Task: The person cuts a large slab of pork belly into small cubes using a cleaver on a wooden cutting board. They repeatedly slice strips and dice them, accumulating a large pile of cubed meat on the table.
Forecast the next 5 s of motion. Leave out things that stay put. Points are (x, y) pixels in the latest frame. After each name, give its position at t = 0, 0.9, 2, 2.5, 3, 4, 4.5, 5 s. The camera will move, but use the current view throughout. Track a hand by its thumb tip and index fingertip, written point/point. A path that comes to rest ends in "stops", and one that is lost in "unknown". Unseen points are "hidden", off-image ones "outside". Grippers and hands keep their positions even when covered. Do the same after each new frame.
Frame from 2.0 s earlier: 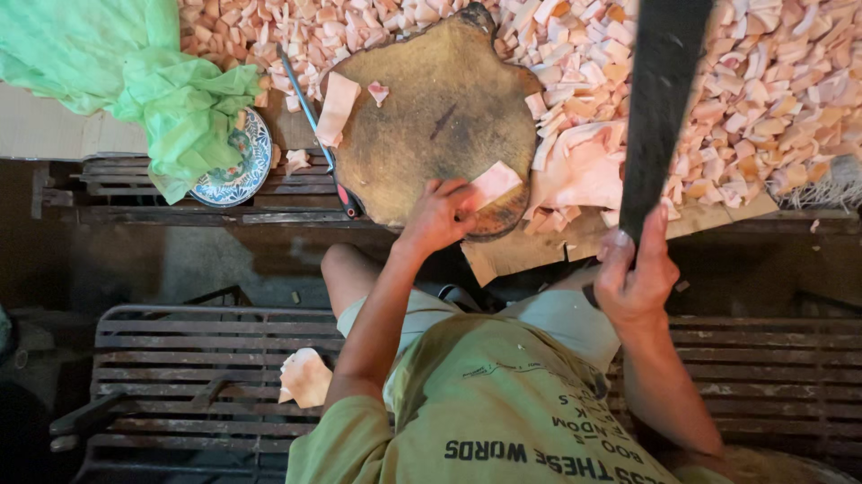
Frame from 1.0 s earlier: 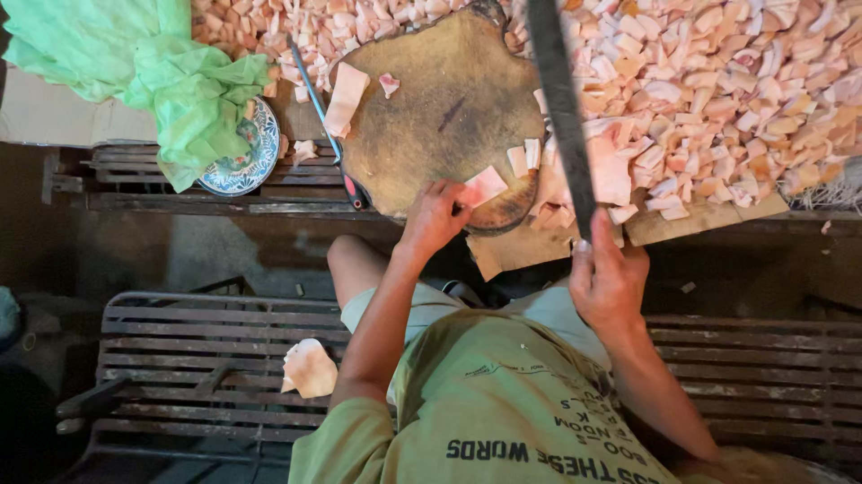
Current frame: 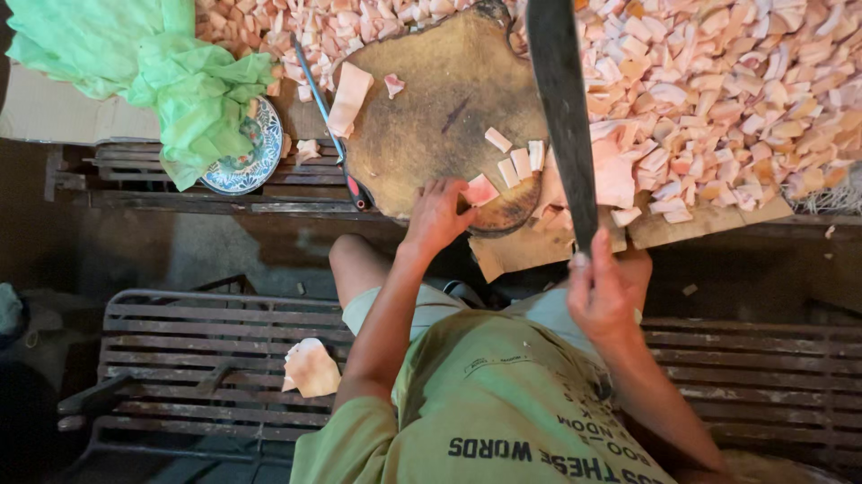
long steel cleaver: (566, 134) (579, 108) (536, 162) (510, 173) (496, 177) (480, 182) (471, 186) (477, 202)
pale pink pork strip: (349, 98) (352, 93) (486, 183) (478, 188) (477, 187) (471, 189) (461, 193) (461, 202)
left hand: (472, 212)/(463, 188) (352, 107)/(318, 87) (454, 205)/(468, 195) (446, 213)/(452, 200) (442, 213)/(453, 201) (448, 212)/(458, 201) (455, 214)/(452, 196) (398, 199)/(393, 197)
right hand: (579, 261)/(600, 229) (602, 196)/(607, 154) (573, 261)/(582, 220) (561, 255)/(552, 214) (544, 271)/(538, 228) (537, 266)/(529, 225) (530, 274)/(521, 231) (553, 273)/(536, 236)

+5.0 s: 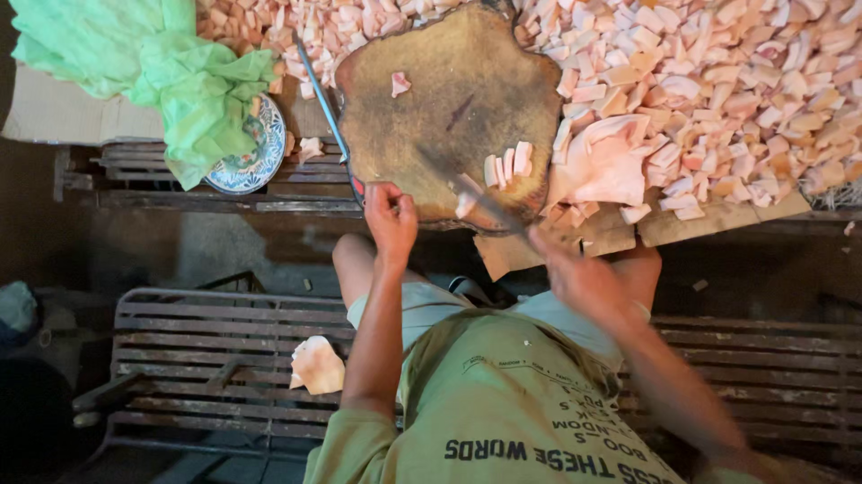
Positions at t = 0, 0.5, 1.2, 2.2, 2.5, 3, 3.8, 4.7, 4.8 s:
long steel cleaver: (482, 199) (664, 144) (671, 170) (557, 140) (512, 151) (761, 144) (531, 165) (521, 175) (523, 175)
large pork slab: (603, 161) (603, 161) (570, 120) (486, 170) (490, 170) (494, 169) (480, 174) (460, 194) (461, 197)
left hand: (402, 196)/(397, 195) (574, 179)/(577, 137) (561, 88)/(559, 77) (466, 155)/(445, 124) (446, 179)/(434, 153) (447, 175)/(435, 155) (431, 180)/(422, 183) (424, 201)/(414, 204) (424, 201)/(415, 205)
right hand: (560, 271)/(542, 233) (653, 213)/(684, 167) (642, 257)/(675, 223) (582, 243)/(592, 200) (558, 250)/(557, 205) (620, 240)/(646, 202) (577, 257)/(578, 216) (579, 248)/(538, 227) (579, 250)/(556, 214)

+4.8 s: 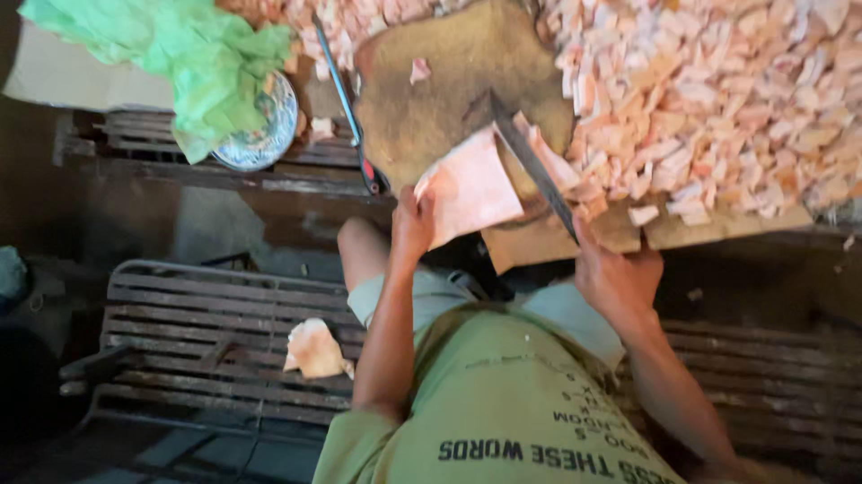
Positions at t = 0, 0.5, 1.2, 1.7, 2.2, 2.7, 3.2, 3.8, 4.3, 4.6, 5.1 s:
long steel cleaver: (535, 169) (515, 156) (575, 143) (523, 166) (527, 167) (531, 168) (683, 138) (522, 179) (509, 175) (552, 139) (509, 175)
large pork slab: (469, 190) (466, 185) (507, 132) (495, 166) (500, 163) (481, 185) (482, 188) (451, 194) (434, 197) (491, 148) (496, 161)
left hand: (431, 191)/(421, 195) (425, 190)/(418, 193) (468, 132)/(456, 142) (463, 169)/(450, 176) (463, 169)/(450, 174) (462, 179)/(448, 188) (461, 182)/(451, 192) (436, 179)/(435, 187) (428, 174)/(434, 173) (469, 144)/(470, 140) (493, 195)/(466, 168)
right hand: (584, 248)/(565, 211) (558, 238)/(556, 194) (593, 224)/(604, 180) (565, 262)/(567, 222) (579, 265)/(585, 223) (567, 269)/(573, 228) (625, 242)/(676, 219) (566, 266)/(567, 223) (554, 258)/(549, 216) (580, 223)/(584, 182) (553, 274)/(554, 230)

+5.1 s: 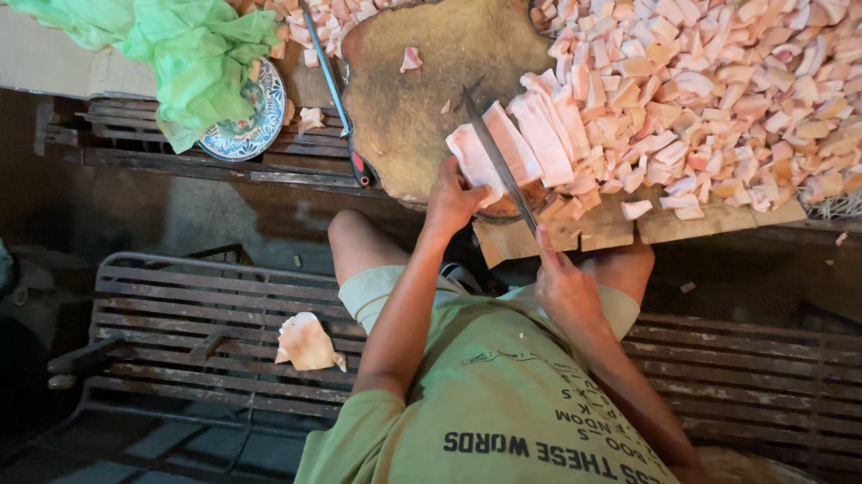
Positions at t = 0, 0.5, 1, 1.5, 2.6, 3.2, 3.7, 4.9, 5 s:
long steel cleaver: (502, 168) (655, 140) (521, 178) (643, 122) (599, 202) (604, 194) (645, 190) (578, 151) (588, 153)
large pork slab: (490, 153) (495, 151) (478, 171) (477, 181) (455, 111) (455, 111) (455, 111) hidden hidden
long pork strip: (541, 138) (541, 138) (541, 138) (541, 138) (553, 139) (421, 93) stops
left hand: (487, 188)/(459, 160) (487, 183)/(461, 155) (479, 194)/(465, 169) (481, 202)/(467, 178) (485, 180)/(521, 134) (512, 149)/(558, 123) (524, 149)/(546, 131) (355, 127)/(343, 150) (348, 136)/(338, 154)
right hand: (545, 268)/(547, 225) (582, 259)/(596, 222) (560, 274)/(564, 233) (601, 249)/(641, 223) (589, 272)/(615, 235) (586, 266)/(593, 240) (589, 285)/(596, 276) (566, 271)/(571, 260) (561, 273)/(565, 265)

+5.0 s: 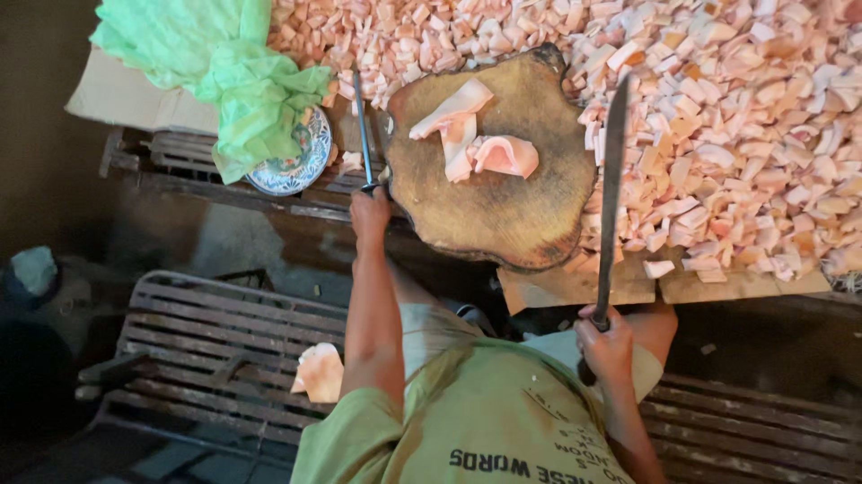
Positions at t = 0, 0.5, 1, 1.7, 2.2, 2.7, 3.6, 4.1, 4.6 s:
long steel cleaver: (610, 208) (712, 123) (636, 152) (503, 212) (782, 171) (581, 237) (557, 249) (565, 228) hidden
honing steel with red and black handle: (365, 145) (524, 205) (546, 214) (573, 227) (593, 262) (535, 242) (537, 245) (624, 205) (529, 232)
left hand: (381, 177)/(369, 192) (459, 302)/(461, 297) (466, 294)/(464, 289) (467, 303)/(466, 298) (514, 289)/(518, 279) (453, 300)/(448, 295) (450, 299)/(447, 294) (518, 265)/(513, 264) (441, 290)/(440, 281)
right hand: (580, 324)/(584, 316) (612, 267)/(613, 258) (596, 317)/(600, 302) (605, 279)/(610, 251) (605, 299)/(610, 293) (649, 295)/(670, 275) (645, 301)/(660, 276) (554, 323)/(558, 310) (690, 273)/(711, 266)

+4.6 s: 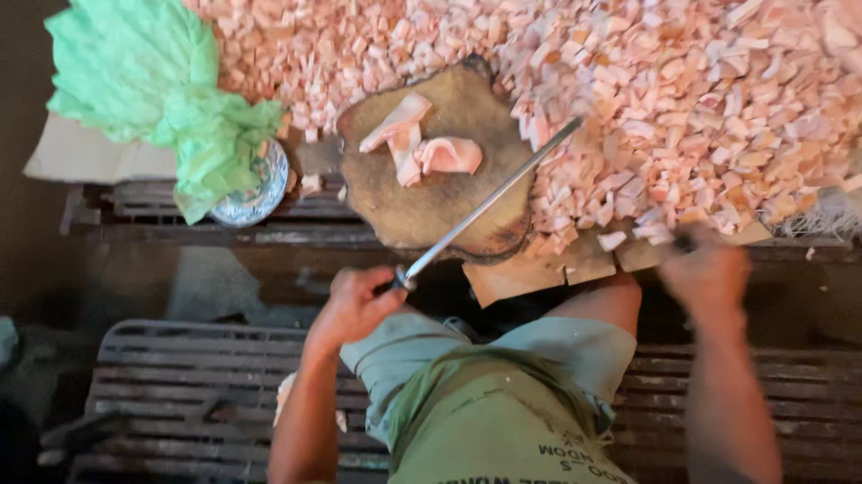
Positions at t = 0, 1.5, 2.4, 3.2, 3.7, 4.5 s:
long steel cleaver: hidden (513, 228) (548, 179) (579, 158) (572, 158) (547, 169)
honing steel with red and black handle: (478, 215) (335, 135) stops
long pork strip: (451, 155) (441, 134) (487, 220) stops
left hand: (409, 291)/(408, 283) (443, 128)/(447, 130) (463, 246)/(460, 230) (457, 238)/(461, 219) (461, 232)/(467, 218) (469, 224)/(476, 212)
right hand: (645, 244)/(662, 234) (532, 289)/(531, 285) (582, 281)/(592, 244) (589, 273)/(595, 244) (587, 272)/(593, 244) (588, 273)/(589, 239)

